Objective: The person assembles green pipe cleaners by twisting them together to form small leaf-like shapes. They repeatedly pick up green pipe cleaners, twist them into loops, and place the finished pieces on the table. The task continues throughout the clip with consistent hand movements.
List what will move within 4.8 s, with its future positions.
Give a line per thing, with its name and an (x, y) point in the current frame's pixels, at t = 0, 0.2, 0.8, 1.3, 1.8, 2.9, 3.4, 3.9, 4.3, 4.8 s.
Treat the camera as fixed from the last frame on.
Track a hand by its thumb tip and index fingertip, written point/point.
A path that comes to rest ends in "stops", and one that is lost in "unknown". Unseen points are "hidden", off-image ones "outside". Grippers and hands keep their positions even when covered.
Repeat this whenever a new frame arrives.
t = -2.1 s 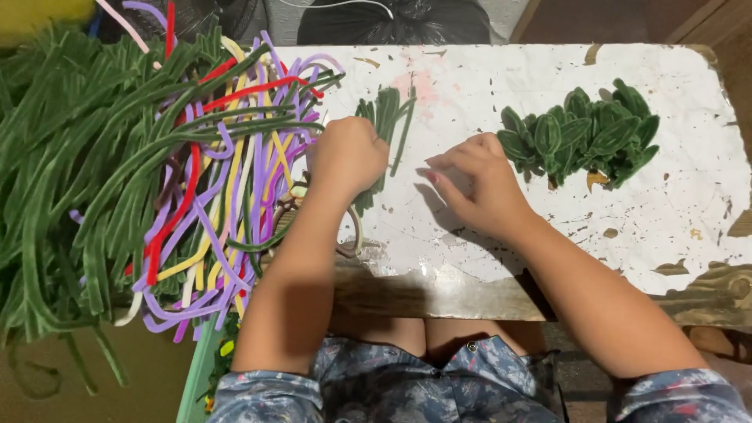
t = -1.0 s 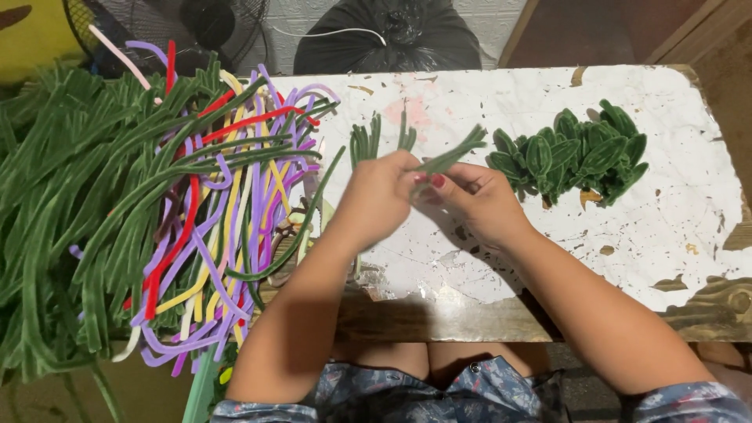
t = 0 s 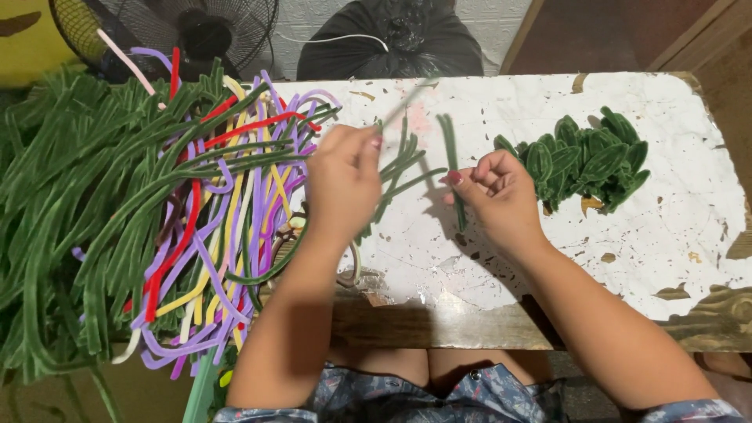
bunch of short green pipe cleaners: (454, 174) (456, 174) (451, 177) (448, 181) (448, 184) (464, 186) (506, 228) (477, 201) (454, 193) (452, 202)
short green pipe cleaner: hidden hidden hidden hidden (363, 143) (433, 186) (479, 244) (454, 201) (433, 194) (435, 190)
left hand: (371, 143)/(380, 134) (351, 148)/(355, 137) (367, 182)/(357, 171) (359, 182)/(353, 148) (369, 171)/(363, 162) (417, 184)/(420, 180) (466, 224)/(460, 218) (437, 203)/(434, 190) (423, 201)/(421, 188) (422, 175)/(421, 173)
right hand: (454, 177)/(473, 175) (456, 176)/(475, 171) (449, 178)/(464, 170) (447, 184)/(458, 174) (444, 187)/(456, 176) (468, 191)/(459, 182) (510, 250)/(506, 247) (477, 211)/(463, 198) (458, 207)/(448, 190) (474, 173)/(444, 198)

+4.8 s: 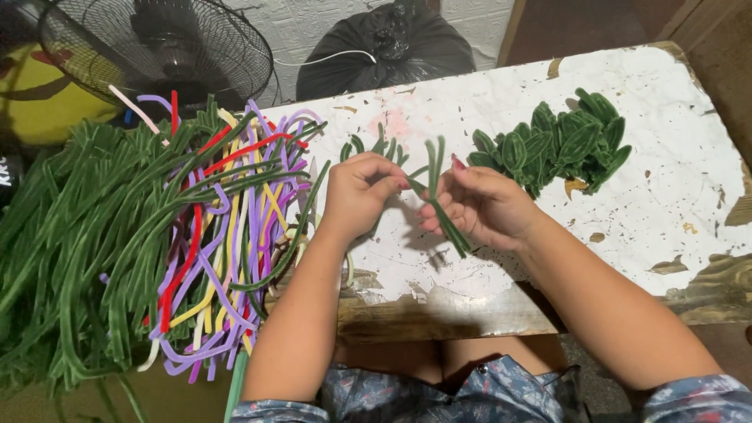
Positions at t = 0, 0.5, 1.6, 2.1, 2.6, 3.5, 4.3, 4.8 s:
bunch of short green pipe cleaners: (435, 200) (439, 191) (448, 190) (438, 212) (444, 194) (439, 190) (442, 201) (447, 198)
left hand: (407, 178)/(405, 175) (403, 179)/(398, 175) (432, 189)/(447, 178) (437, 202)/(431, 216) (433, 194)/(431, 199) (430, 184)/(437, 182) (435, 207)/(438, 164) (436, 203)/(447, 206)
right hand: (452, 170)/(428, 197) (446, 200)/(430, 187) (451, 200)/(445, 202) (454, 211)/(450, 218) (451, 198)/(449, 206) (454, 199)/(442, 201) (440, 183)/(438, 183) (447, 174)/(449, 188)

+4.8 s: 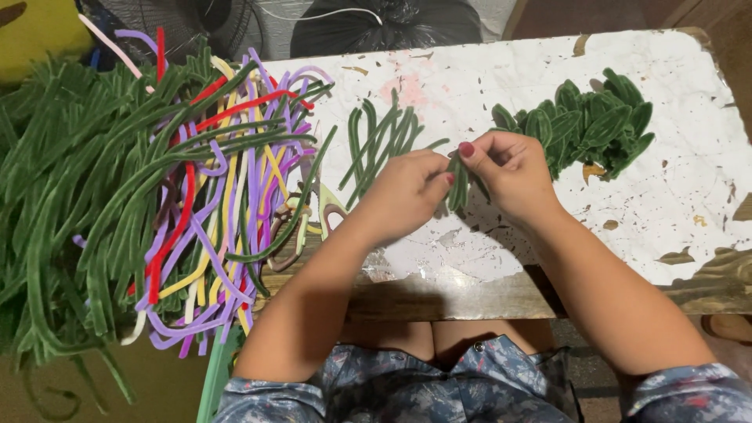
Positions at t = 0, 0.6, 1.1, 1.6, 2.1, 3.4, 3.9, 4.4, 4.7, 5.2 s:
bunch of short green pipe cleaners: (458, 176) (456, 172) (463, 172) (456, 168) (454, 173) (445, 180) (458, 170) (482, 158) (500, 151) (502, 157)
left hand: (447, 181)/(458, 186) (435, 170)/(431, 180) (446, 181)/(442, 193) (458, 177)/(444, 202) (442, 184)/(425, 203) (453, 186)/(456, 215) (456, 193)/(452, 222) (466, 184)/(455, 138) (467, 171)/(474, 146) (464, 170)/(473, 171)
right hand: (461, 151)/(460, 167) (458, 156)/(466, 168) (462, 154)/(464, 166) (455, 155)/(458, 167) (460, 159)/(473, 173) (441, 152)/(445, 173) (476, 144)/(472, 175) (468, 141)/(471, 188) (482, 134)/(472, 176) (477, 146)/(486, 193)

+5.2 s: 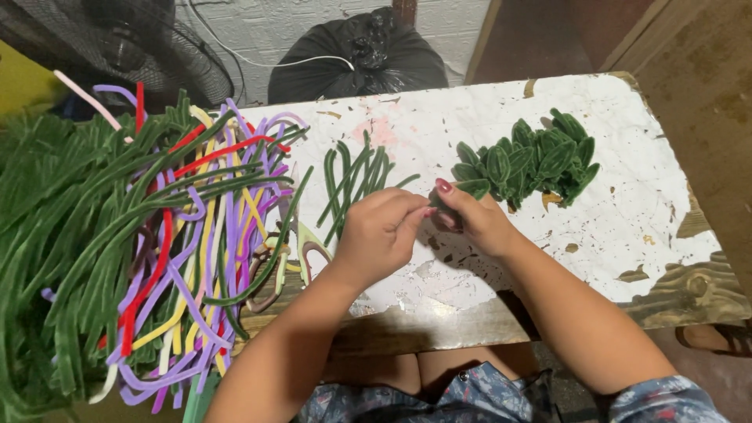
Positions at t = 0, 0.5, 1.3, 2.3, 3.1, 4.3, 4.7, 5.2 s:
bunch of short green pipe cleaners: (461, 193) (461, 192) (444, 195) (466, 199) (459, 198) (445, 168) (409, 214) (529, 155)
left hand: (427, 206)/(435, 206) (428, 208)/(434, 208) (427, 203)/(430, 204) (426, 206)/(428, 216) (422, 211)/(430, 213) (420, 210)/(425, 221) (406, 178)/(403, 213) (386, 204)/(364, 211)
right hand: (438, 184)/(450, 226) (446, 180)/(462, 226) (423, 186)/(442, 229) (445, 180)/(446, 229) (436, 195)/(459, 239) (432, 193)/(433, 222) (413, 228)/(428, 245) (528, 172)/(544, 221)

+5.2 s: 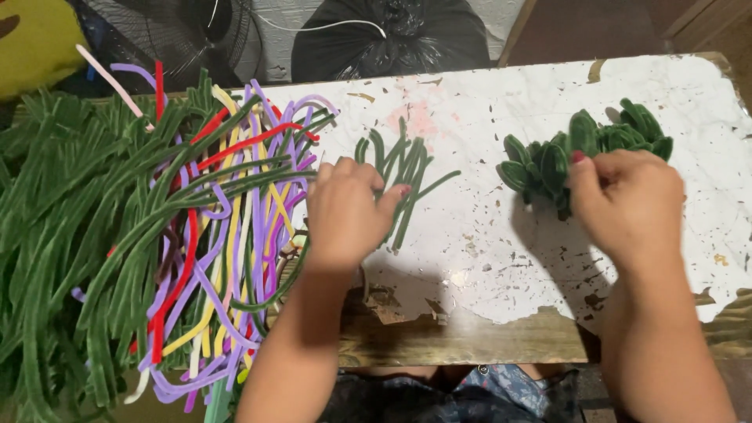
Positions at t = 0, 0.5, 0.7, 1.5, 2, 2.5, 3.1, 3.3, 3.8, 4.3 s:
bunch of short green pipe cleaners: hidden (400, 149) (438, 183) (458, 183) (472, 175) (452, 185) (480, 154) (469, 160) (467, 152) (497, 133)
short green pipe cleaner: hidden hidden hidden (428, 155) (469, 192) (458, 209) (435, 227) (435, 227) (435, 227) (455, 210)
short green pipe cleaner: hidden hidden hidden hidden hidden (395, 127) (404, 127) (396, 125) (474, 148) (502, 121)
left hand: (409, 186)/(384, 191) (392, 179)/(387, 186) (432, 195)/(437, 194) (418, 183)/(424, 179) (401, 182)/(388, 178) (376, 167)/(372, 153) (378, 166)/(384, 153) (378, 161)/(376, 152) (442, 192)/(451, 178) (417, 181)/(421, 187)
right hand: (579, 157)/(592, 215) (487, 184)/(484, 175) (442, 188)/(436, 183) (461, 163)/(458, 173) (478, 157)/(468, 162) (451, 186)/(426, 177) (470, 159)/(482, 139) (460, 156)/(463, 155) (467, 150)/(472, 147) (497, 129)/(508, 110)

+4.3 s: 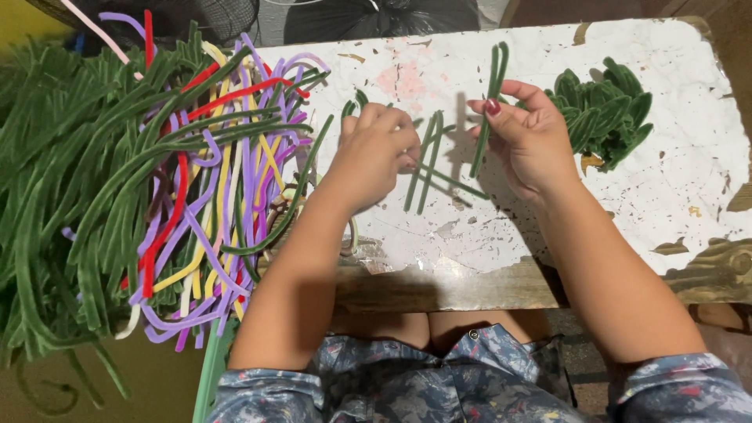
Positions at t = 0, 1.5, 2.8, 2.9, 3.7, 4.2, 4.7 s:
bunch of short green pipe cleaners: (489, 112) (462, 125) (443, 145) (443, 146) (466, 129) (524, 174) (537, 206)
short green pipe cleaner: hidden (430, 105) (464, 121) (463, 119) (445, 147) (470, 199) (492, 237)
left hand: (410, 160)/(415, 166) (410, 132)/(416, 137) (436, 132)/(445, 132) (437, 132)/(446, 135) (414, 154)/(434, 149) (432, 174)/(443, 169) (474, 204)/(478, 192)
right hand: (488, 107)/(500, 89) (456, 127)/(460, 114) (439, 164)/(444, 143) (439, 165)/(448, 149) (459, 155)/(453, 124) (524, 214)/(519, 217) (549, 241)/(539, 253)

